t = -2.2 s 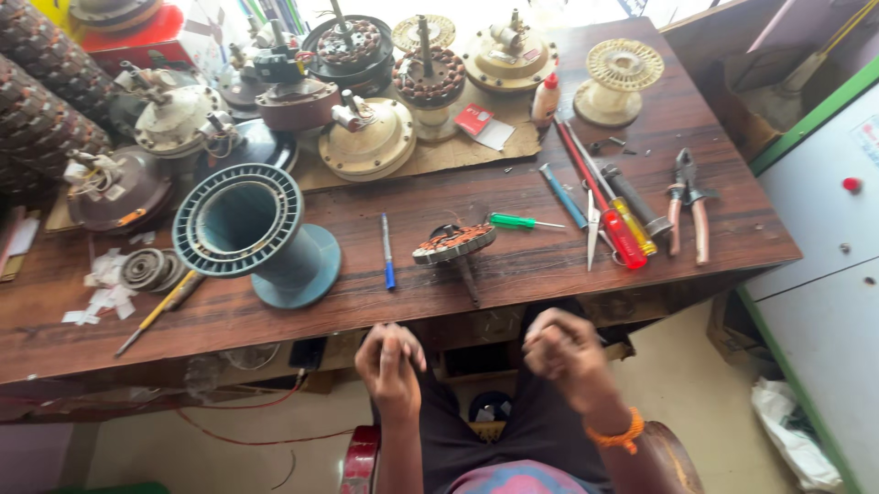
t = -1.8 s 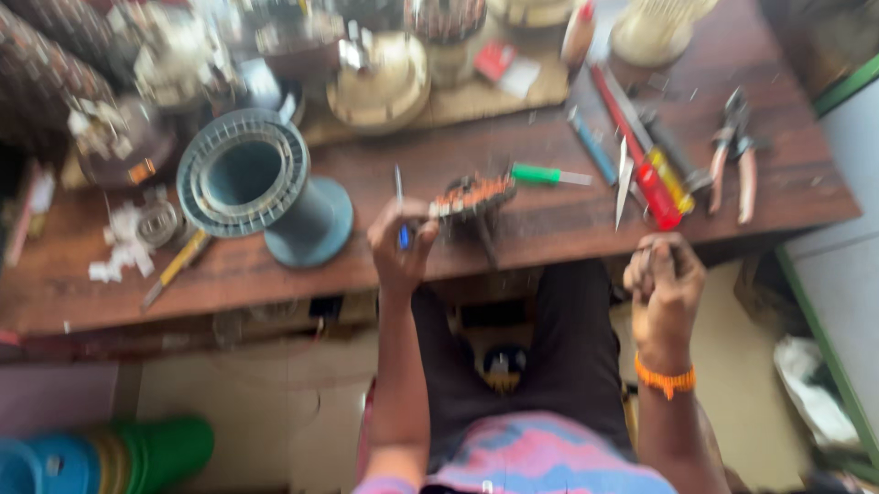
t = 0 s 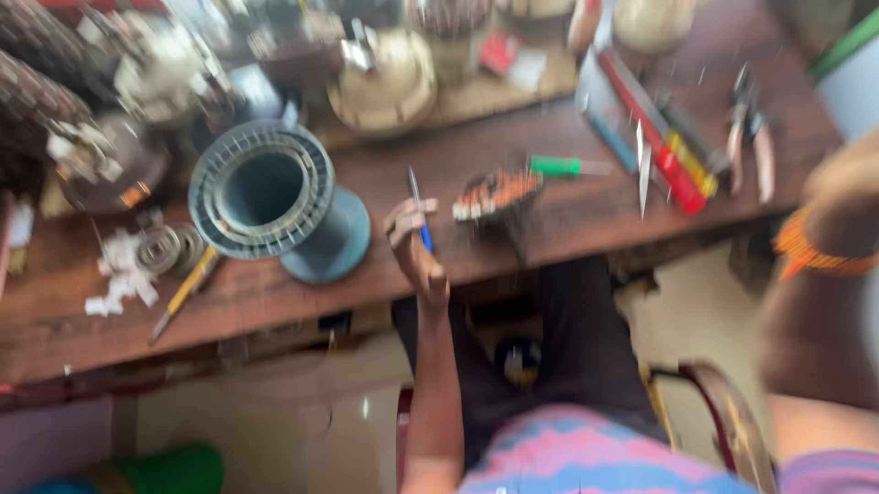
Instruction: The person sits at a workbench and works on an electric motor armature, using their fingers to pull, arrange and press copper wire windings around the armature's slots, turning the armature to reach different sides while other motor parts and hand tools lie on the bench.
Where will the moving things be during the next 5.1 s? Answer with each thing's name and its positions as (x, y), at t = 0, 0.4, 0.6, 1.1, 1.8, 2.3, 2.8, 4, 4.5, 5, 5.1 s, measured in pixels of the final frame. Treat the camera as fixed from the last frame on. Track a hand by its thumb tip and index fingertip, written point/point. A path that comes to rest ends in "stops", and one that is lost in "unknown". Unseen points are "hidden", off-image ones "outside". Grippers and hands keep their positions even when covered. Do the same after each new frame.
copper-wound motor armature with shaft: (497, 196) (497, 196) (498, 204) (501, 206) (513, 201) (513, 193) (514, 192) (516, 186) (514, 189) (521, 189) (521, 189)
left hand: (440, 267)/(420, 217) (492, 257)/(460, 207) (509, 248)/(480, 201) (521, 218)/(509, 192) (530, 211)/(515, 190) (513, 183)/(513, 174) (513, 203)/(508, 193) (519, 176)/(519, 167) (515, 198)/(514, 189) (537, 204)/(525, 182) (537, 203)/(525, 181)
right hand: (770, 119)/(750, 114) (576, 220)/(565, 217) (540, 226)/(535, 220) (534, 226)/(532, 229) (534, 179)/(534, 176) (516, 168)/(528, 164) (519, 227)/(524, 226) (509, 159)/(525, 152) (520, 219)/(526, 217) (562, 193)/(563, 187) (554, 187)/(554, 182)

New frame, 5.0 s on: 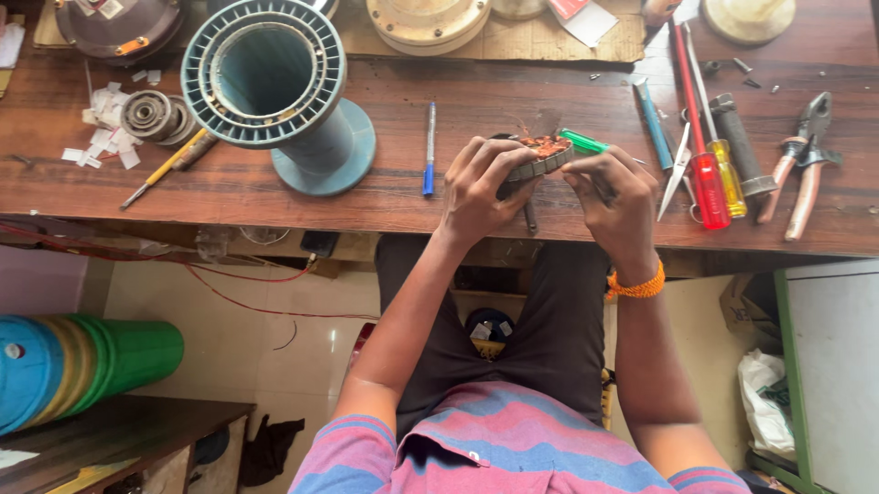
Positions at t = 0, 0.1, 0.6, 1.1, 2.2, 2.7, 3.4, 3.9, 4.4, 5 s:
left hand: (537, 178)/(531, 150) (537, 177)/(531, 149) (531, 160)/(520, 132) (507, 160)/(513, 152) (532, 182)/(531, 150) (533, 165)/(523, 135) (505, 165)/(508, 159) (539, 179)/(534, 151) (536, 182)/(531, 153) (519, 152)/(527, 148)
right hand: (567, 174)/(570, 168) (561, 165)/(562, 160) (530, 132)/(548, 126) (525, 165)/(538, 156) (562, 164)/(569, 159) (529, 132)/(544, 126) (519, 179)/(528, 175) (563, 185)/(566, 181) (542, 142)/(546, 136) (529, 141)/(540, 134)

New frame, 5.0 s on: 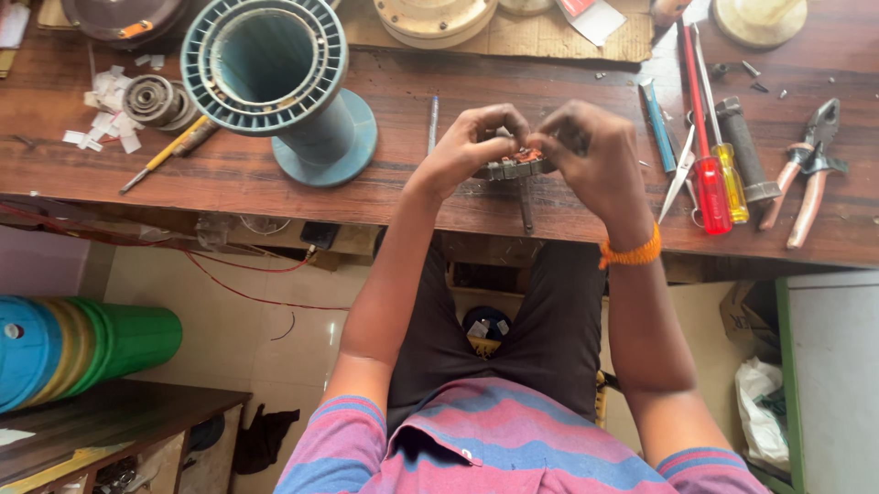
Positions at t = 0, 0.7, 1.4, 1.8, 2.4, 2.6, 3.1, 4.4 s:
left hand: (519, 150)/(527, 146) (532, 186)/(538, 136) (539, 182)/(531, 147) (535, 145)/(539, 137) (519, 179)/(525, 142) (536, 184)/(534, 148) (531, 182)/(531, 152) (512, 166)/(517, 155)
right hand: (528, 139)/(540, 133) (534, 204)/(535, 204) (540, 138)/(547, 132) (532, 124)/(556, 119) (517, 197)/(524, 199) (542, 196)/(546, 195) (553, 156)/(559, 152) (525, 188)/(532, 190)

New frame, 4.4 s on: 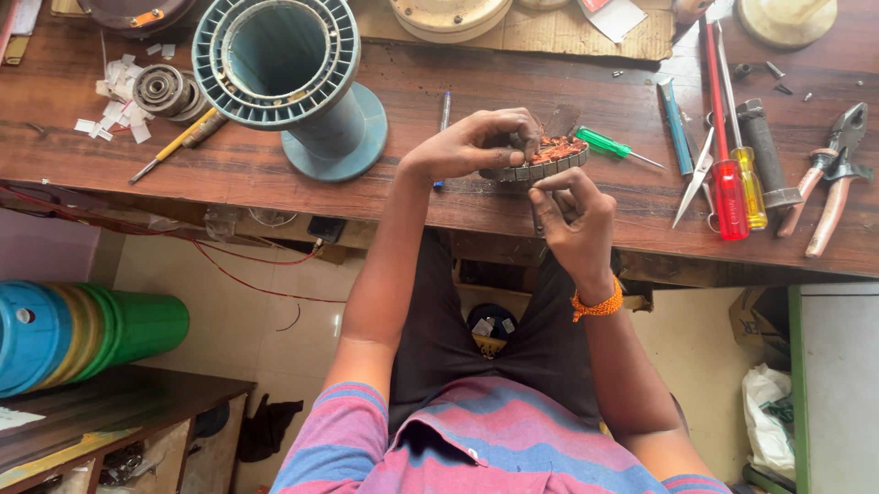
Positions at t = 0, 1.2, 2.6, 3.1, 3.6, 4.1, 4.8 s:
left hand: (524, 166)/(529, 155) (544, 184)/(548, 151) (553, 184)/(556, 149) (542, 187)/(544, 154) (546, 149)/(543, 128) (521, 172)/(528, 161) (553, 185)/(548, 152)
right hand: (536, 189)/(543, 191) (555, 141)/(559, 134) (572, 190)/(579, 193) (565, 153)/(567, 146) (537, 129)/(559, 126) (534, 191)/(546, 191) (567, 185)/(575, 180)

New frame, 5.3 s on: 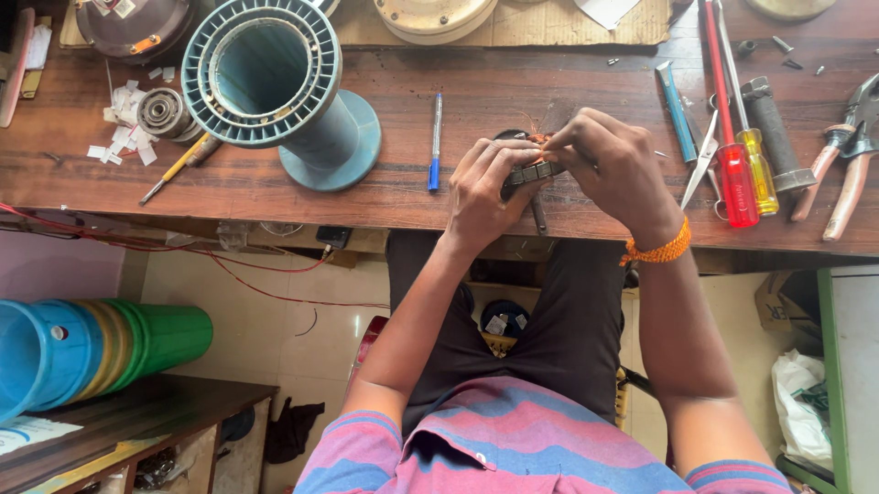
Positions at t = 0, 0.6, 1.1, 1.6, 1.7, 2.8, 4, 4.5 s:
left hand: (550, 179)/(537, 154) (532, 156)/(514, 55) (520, 173)/(507, 69) (527, 169)/(540, 122) (530, 181)/(540, 127) (540, 174)/(518, 140) (514, 190)/(515, 137) (519, 170)/(528, 157)
right hand: (548, 149)/(558, 145) (537, 137)/(553, 132) (524, 192)/(532, 191) (542, 191)/(552, 196) (545, 191)/(555, 196) (532, 135)/(548, 130) (530, 195)/(535, 200) (530, 185)/(536, 194)

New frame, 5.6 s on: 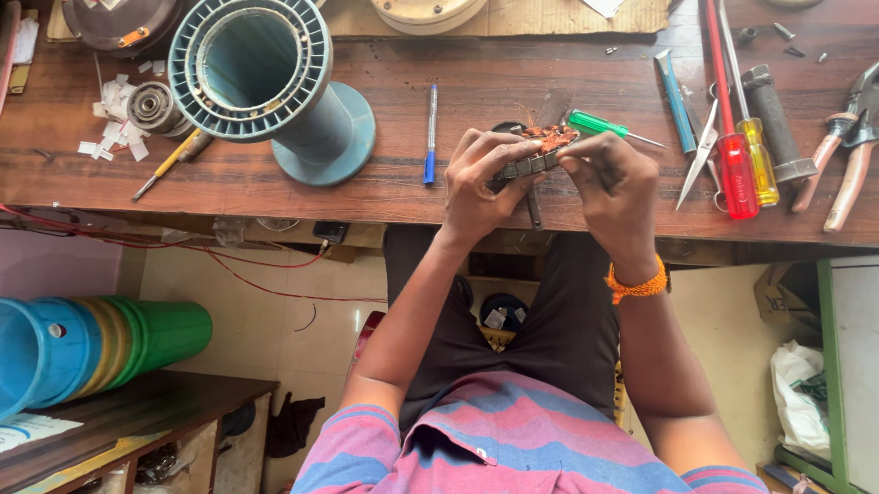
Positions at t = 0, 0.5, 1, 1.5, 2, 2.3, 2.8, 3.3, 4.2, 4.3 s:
left hand: (544, 175)/(537, 143) (541, 150)/(493, 65) (515, 155)/(492, 45) (541, 183)/(542, 120) (540, 175)/(530, 149) (541, 176)/(528, 146) (523, 148)/(513, 63) (516, 155)/(513, 92) (547, 172)/(536, 147) (550, 169)/(538, 145)
right hand: (564, 156)/(567, 155) (528, 119)/(548, 112) (524, 186)/(540, 189) (554, 196)/(559, 200) (562, 156)/(572, 154) (535, 131)/(547, 124) (527, 136)/(545, 131) (534, 185)/(541, 189) (562, 158)/(567, 152) (550, 145)/(554, 139)

